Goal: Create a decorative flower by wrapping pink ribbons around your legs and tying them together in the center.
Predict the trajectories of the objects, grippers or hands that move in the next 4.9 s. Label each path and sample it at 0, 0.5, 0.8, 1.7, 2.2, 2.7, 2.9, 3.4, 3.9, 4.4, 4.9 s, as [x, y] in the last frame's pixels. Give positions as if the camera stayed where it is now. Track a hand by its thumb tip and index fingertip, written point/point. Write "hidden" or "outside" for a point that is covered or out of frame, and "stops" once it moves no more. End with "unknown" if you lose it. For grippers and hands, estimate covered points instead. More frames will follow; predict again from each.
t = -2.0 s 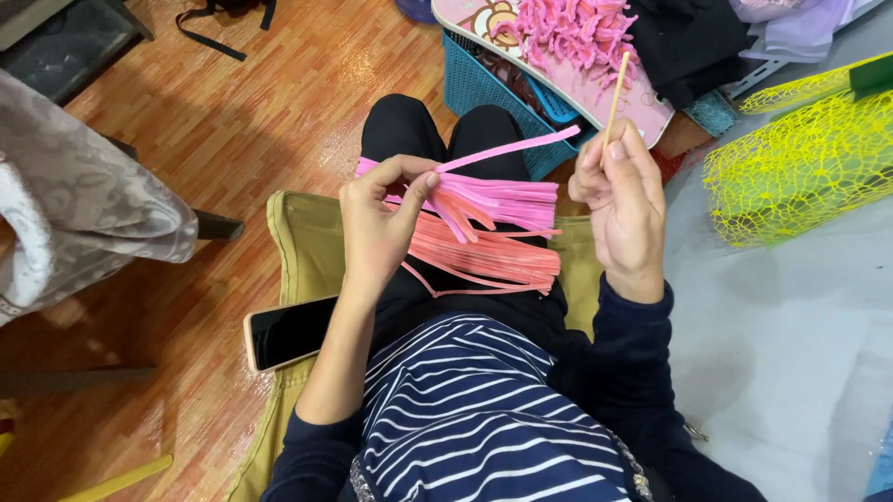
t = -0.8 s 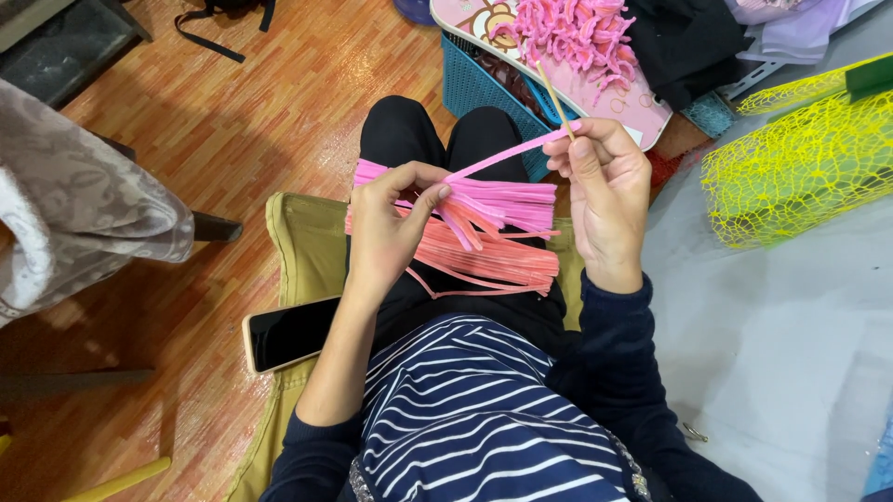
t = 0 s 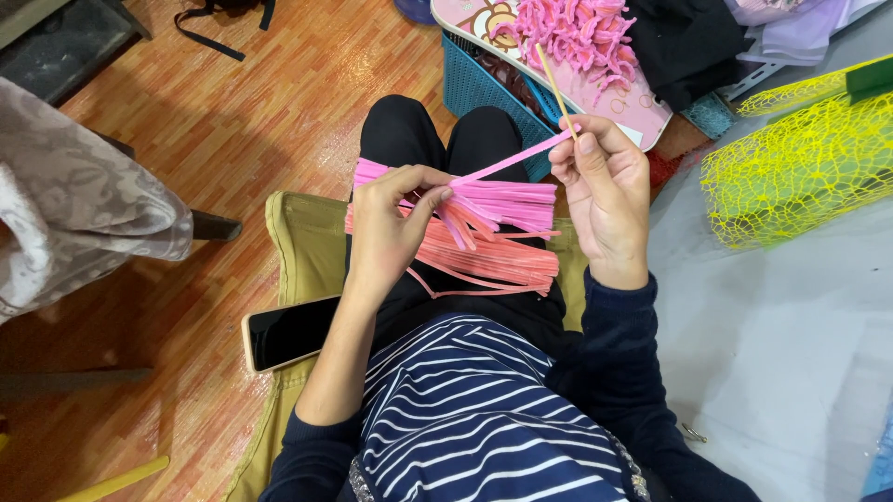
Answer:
pink and orange pipe cleaner petal: [459, 197] [455, 197] [438, 190] [464, 210] [431, 199] [419, 193] [446, 206] [437, 194] [430, 195] [456, 212] [449, 202]
thin wooden stick: [558, 95] [536, 98] [505, 93] [488, 99] [437, 297] [444, 274] [446, 265] [463, 165] [469, 148] [455, 245] hidden
left hand: [454, 186]/[459, 182] [452, 194]/[444, 190] [425, 177]/[424, 183] [466, 202]/[462, 209] [422, 178]/[423, 188] [414, 172]/[413, 183] [445, 191]/[443, 199] [436, 187]/[430, 195] [427, 197]/[422, 195] [450, 197]/[452, 207] [433, 182]/[433, 200]
right hand: [582, 133]/[566, 120] [572, 125]/[564, 121] [534, 112]/[530, 112] [546, 124]/[541, 146] [462, 262]/[477, 266] [495, 205]/[503, 210] [482, 233]/[495, 240] [501, 172]/[505, 172] [498, 159]/[506, 162] [490, 230]/[499, 238] [487, 219]/[488, 220]

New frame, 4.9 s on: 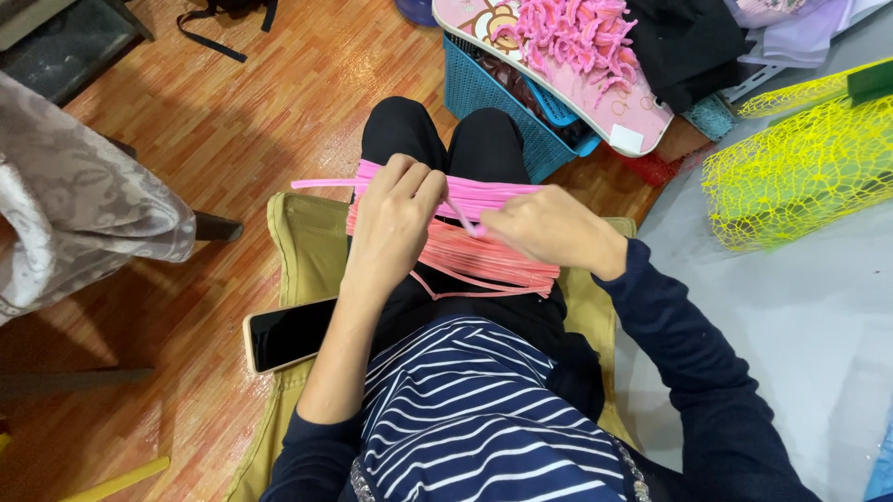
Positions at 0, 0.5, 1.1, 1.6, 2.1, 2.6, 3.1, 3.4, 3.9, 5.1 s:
pink and orange pipe cleaner petal: [451, 205] [448, 209] [460, 210] [459, 202] [471, 220] [470, 209] [478, 206] [466, 189] [474, 221] [474, 195]
thin wooden stick: hidden hidden hidden [477, 160] [480, 213] [479, 201] [478, 189] [477, 199] [474, 217] [451, 181]
left hand: [435, 186]/[435, 203] [446, 188]/[445, 205] [452, 195]/[449, 204] [456, 193]/[460, 158] [464, 207]/[473, 160] [456, 199]/[472, 163] [476, 198]/[455, 143] [452, 196]/[456, 150] [472, 207]/[482, 173] [461, 188]/[457, 180]
right hand: [489, 221]/[489, 223] [509, 209]/[514, 212] [512, 218]/[511, 220] [515, 183]/[523, 188] [524, 199]/[535, 211] [509, 208]/[508, 208] [524, 179]/[522, 190] [496, 194]/[507, 202] [518, 188]/[530, 197] [505, 174]/[517, 174]

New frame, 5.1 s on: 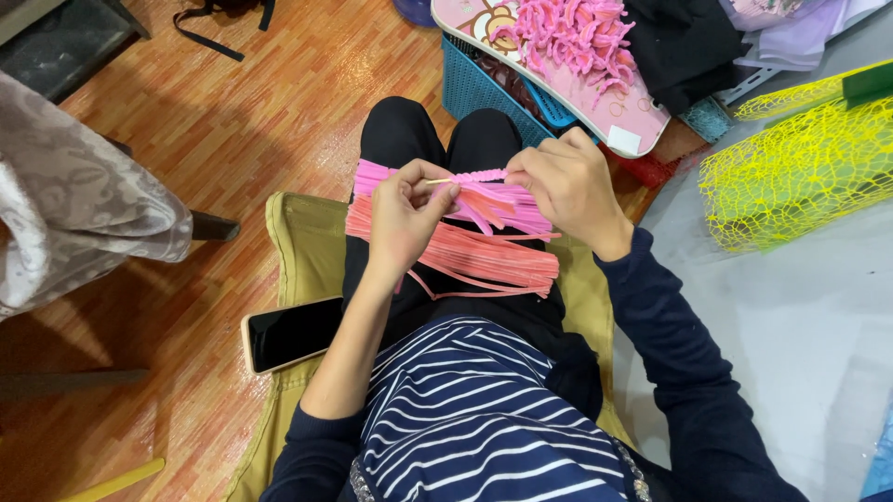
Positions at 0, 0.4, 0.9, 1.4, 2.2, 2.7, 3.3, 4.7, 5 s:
pink and orange pipe cleaner petal: [472, 194] [393, 136] [342, 143] [373, 152] [429, 170] [442, 173] [411, 156] [449, 196] [428, 170]
thin wooden stick: [449, 180] [585, 97] [494, 133] [517, 93] [533, 81] [517, 84] hidden hidden [495, 174]
left hand: [459, 187]/[455, 179] [376, 148]/[369, 146] [350, 158]/[302, 129] [372, 168]/[346, 146] [406, 174]/[398, 175] [429, 175]/[443, 155] [386, 163]/[396, 159] [444, 176]/[461, 191] [437, 172]/[439, 177]
right hand: [503, 173]/[515, 174] [608, 110]/[607, 119] [507, 162]/[498, 133] [521, 131]/[512, 107] [533, 123]/[531, 111] [522, 124]/[524, 114] [448, 248]/[441, 240] [489, 180]/[488, 181] [513, 193]/[517, 190]

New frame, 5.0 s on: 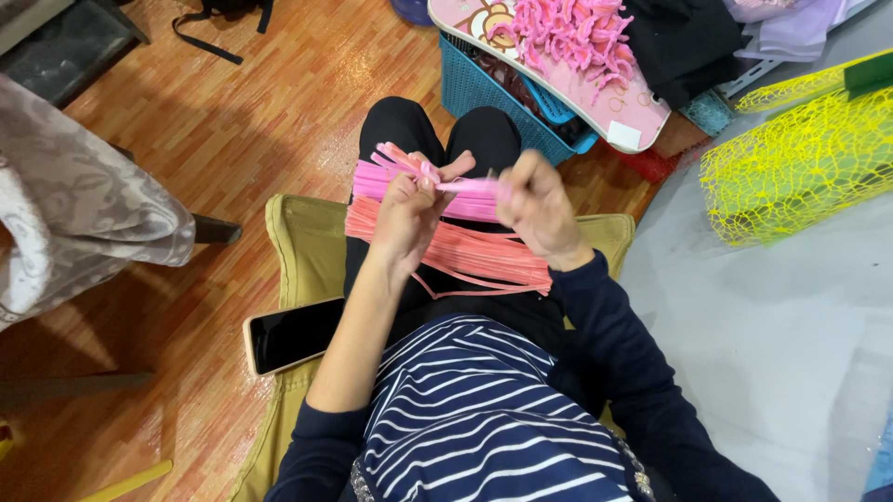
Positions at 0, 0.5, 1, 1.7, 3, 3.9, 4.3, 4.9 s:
pink and orange pipe cleaner petal: [424, 173] [421, 173] [447, 187] [433, 188] [447, 208] [460, 195] [420, 170] [423, 170]
thin wooden stick: [491, 176] [433, 264] [433, 256] [433, 244] hidden [438, 164] [442, 162] [448, 160]
left hand: [434, 175]/[436, 180] [415, 173]/[424, 163] [436, 179]/[449, 181] [436, 176]/[444, 188] [445, 200]/[449, 203] [443, 179]/[455, 178] [422, 179]/[415, 185] [429, 168]/[435, 161]
right hand: [510, 195]/[514, 191] [464, 247]/[460, 251] [461, 203]/[461, 196] [468, 232]/[468, 236] [475, 219]/[471, 220] [476, 187]/[474, 190] [471, 210]/[470, 214] [470, 195]/[473, 196]

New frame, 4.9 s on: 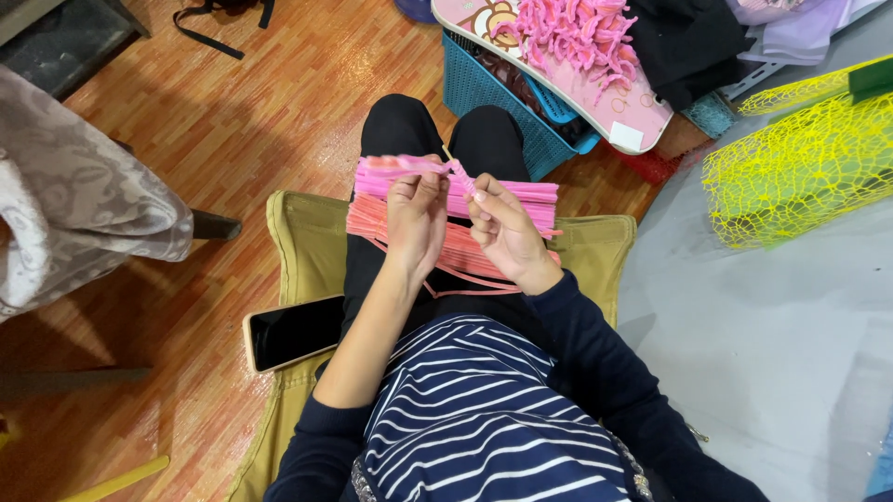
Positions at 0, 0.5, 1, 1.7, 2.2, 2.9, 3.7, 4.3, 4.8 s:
pink and orange pipe cleaner petal: [426, 167] [430, 174] [432, 194] [420, 188] [407, 150] [434, 158] [441, 163] [474, 174] [486, 186]
thin wooden stick: [451, 158] hidden hidden [466, 199] [398, 295] [419, 296] stops
left hand: [432, 165]/[438, 158] [429, 175]/[424, 175] [424, 210]/[415, 209] [409, 203]/[398, 205] [402, 159]/[404, 155] [430, 166]/[427, 168] [433, 168]/[432, 177] [469, 183]/[465, 193] [475, 198]/[471, 209]
right hand: [472, 193]/[475, 193] [469, 206]/[473, 207] [476, 225]/[463, 222] [495, 193]/[492, 201] [421, 297]/[427, 296] [469, 179]/[463, 180] [465, 183]/[469, 176] [584, 147]/[587, 161] [578, 148]/[584, 155]

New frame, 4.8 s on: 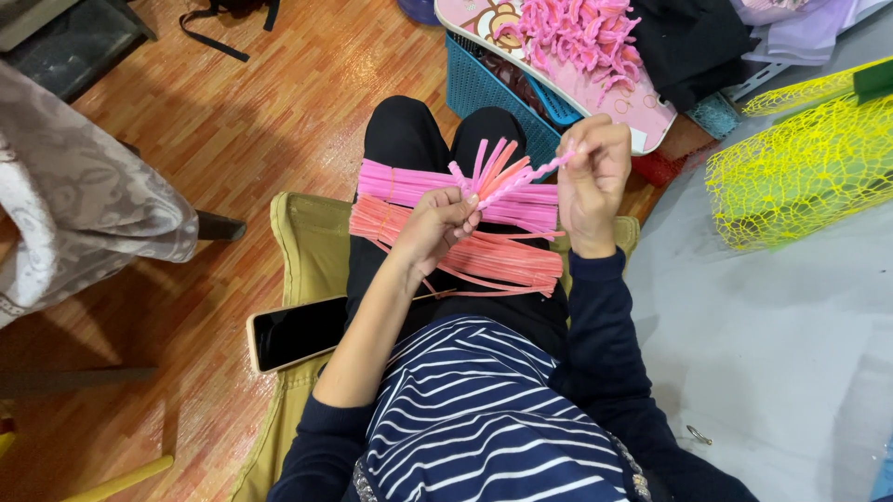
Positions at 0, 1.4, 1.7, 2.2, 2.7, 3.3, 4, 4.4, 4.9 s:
pink and orange pipe cleaner petal: [488, 185] [510, 229] [500, 225] [498, 231] [494, 232] [528, 231] [496, 201] [522, 223] [482, 166]
left hand: [478, 198]/[473, 209] [504, 241]/[497, 232] [493, 232]/[489, 224] [486, 223]/[487, 225] [483, 221]/[482, 223] [522, 226]/[508, 237] [482, 197]/[474, 208] [513, 219]/[502, 229] [469, 182]/[465, 193]
right hand: [580, 147]/[586, 154] [498, 165]/[481, 167] [505, 183]/[501, 175] [512, 186]/[512, 175] [515, 190]/[520, 186] [595, 98]/[592, 109] [595, 124]/[599, 127] [618, 106]/[619, 114] [529, 158]/[531, 94]

